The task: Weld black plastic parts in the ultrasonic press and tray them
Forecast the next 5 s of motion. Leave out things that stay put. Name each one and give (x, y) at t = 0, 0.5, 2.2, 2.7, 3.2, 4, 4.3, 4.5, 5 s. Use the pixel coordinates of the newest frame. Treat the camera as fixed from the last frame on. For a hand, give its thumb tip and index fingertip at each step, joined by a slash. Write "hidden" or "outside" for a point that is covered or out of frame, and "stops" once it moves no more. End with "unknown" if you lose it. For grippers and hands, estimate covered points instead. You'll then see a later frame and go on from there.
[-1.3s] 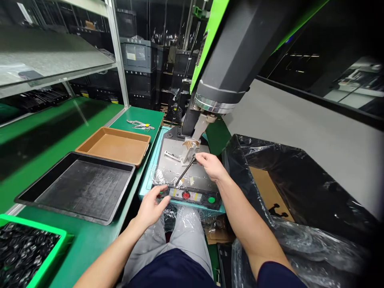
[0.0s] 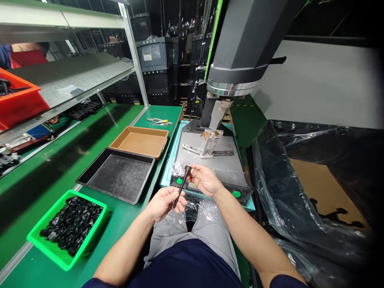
black plastic rod with round head: (181, 186) (136, 175) (143, 180) stops
black plastic rod with round head: hidden hidden hidden hidden (196, 188) (183, 201) (183, 198) (184, 196) (187, 192)
small black plastic cap: hidden hidden hidden hidden hidden (177, 190) (178, 189) (181, 188) (184, 186)
left hand: (181, 192)/(184, 195) (135, 184)/(133, 187) (121, 204)/(124, 204) (89, 210)/(89, 209) unknown
right hand: (189, 170)/(185, 168) (203, 180)/(199, 179) unknown

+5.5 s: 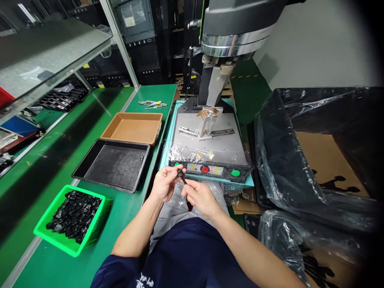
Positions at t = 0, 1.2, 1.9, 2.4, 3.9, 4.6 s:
black plastic rod with round head: (184, 182) (193, 174) (206, 120) (209, 116) (208, 120) (208, 120)
clear plastic film sheet: (202, 168) (202, 168) (202, 168) (202, 168) (205, 177) (208, 135)
small black plastic cap: (181, 174) (192, 168) hidden hidden hidden hidden
left hand: (177, 170)/(175, 171) (193, 174)/(193, 163) (214, 111)/(208, 107) (215, 107)/(210, 107) (184, 144)/(182, 146) (185, 98)/(179, 103)
right hand: (184, 185)/(178, 184) (196, 178)/(190, 176) (223, 156)/(222, 149) (227, 167)/(223, 163) (244, 147)/(248, 151) (242, 84)/(252, 87)

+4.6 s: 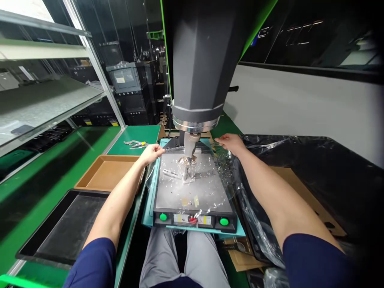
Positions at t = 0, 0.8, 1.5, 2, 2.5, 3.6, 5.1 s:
clear plastic film sheet: (191, 182) (194, 184) (194, 181) (194, 181) (194, 181) (193, 185) (191, 215)
left hand: (166, 151)/(161, 154) (174, 153)/(168, 154) (153, 211)/(147, 204) (161, 219)/(154, 210) (157, 213)/(152, 204) (168, 196)/(170, 198) (152, 235)/(148, 222)
right hand: (211, 139)/(219, 141) (218, 145)/(220, 149) (226, 220)/(235, 209) (224, 222)/(231, 210) (227, 226)/(231, 213) (222, 197)/(227, 193) (197, 172)/(196, 169)

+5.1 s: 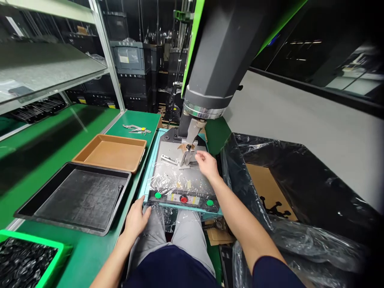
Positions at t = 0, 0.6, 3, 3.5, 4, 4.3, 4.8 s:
black plastic rod with round head: (187, 154) (183, 172) (139, 159) stops
small black plastic cap: hidden hidden hidden hidden hidden (19, 272) (130, 217)
left hand: (149, 207)/(146, 196) (165, 193)/(167, 185) (119, 175)/(117, 177) (115, 197)/(116, 196) (38, 271)/(46, 262) (28, 270)/(29, 264) (129, 216)/(130, 213)
right hand: (195, 157)/(195, 155) (187, 158)/(187, 160) unknown

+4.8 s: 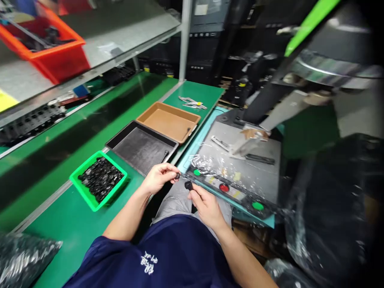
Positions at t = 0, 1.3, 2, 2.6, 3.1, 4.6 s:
black plastic rod with round head: hidden (215, 192) (224, 188) (256, 153) (259, 138) (256, 139)
small black plastic cap: (178, 175) (218, 186) (229, 184) hidden hidden hidden
left hand: (178, 175)/(177, 172) (215, 188)/(218, 183) (226, 193)/(234, 183) (265, 148)/(266, 141) (267, 131)/(265, 130) (218, 140)/(212, 140)

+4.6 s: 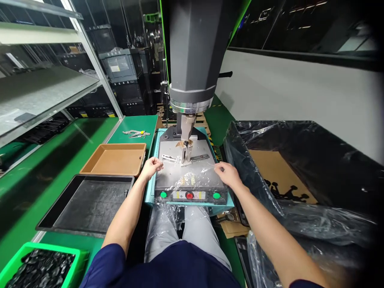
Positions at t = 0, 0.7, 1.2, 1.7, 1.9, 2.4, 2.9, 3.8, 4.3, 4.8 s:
clear plastic film sheet: (186, 188) (192, 168) (190, 166) (189, 164) (189, 164) (212, 189) (217, 201) (236, 259) (224, 252) (191, 233)
left hand: (163, 162)/(160, 164) (175, 133)/(170, 134) (173, 135)/(168, 137) (154, 168)/(152, 166) (160, 191)/(153, 183) (164, 192)/(157, 183) (192, 237)/(185, 205) outside/(219, 225) (206, 234)/(208, 235) (151, 184)/(151, 185)
right hand: (216, 168)/(215, 170) (219, 142)/(220, 140) (226, 157)/(227, 153) (227, 198)/(232, 192) (220, 200)/(231, 192) (217, 195)/(226, 191) unknown

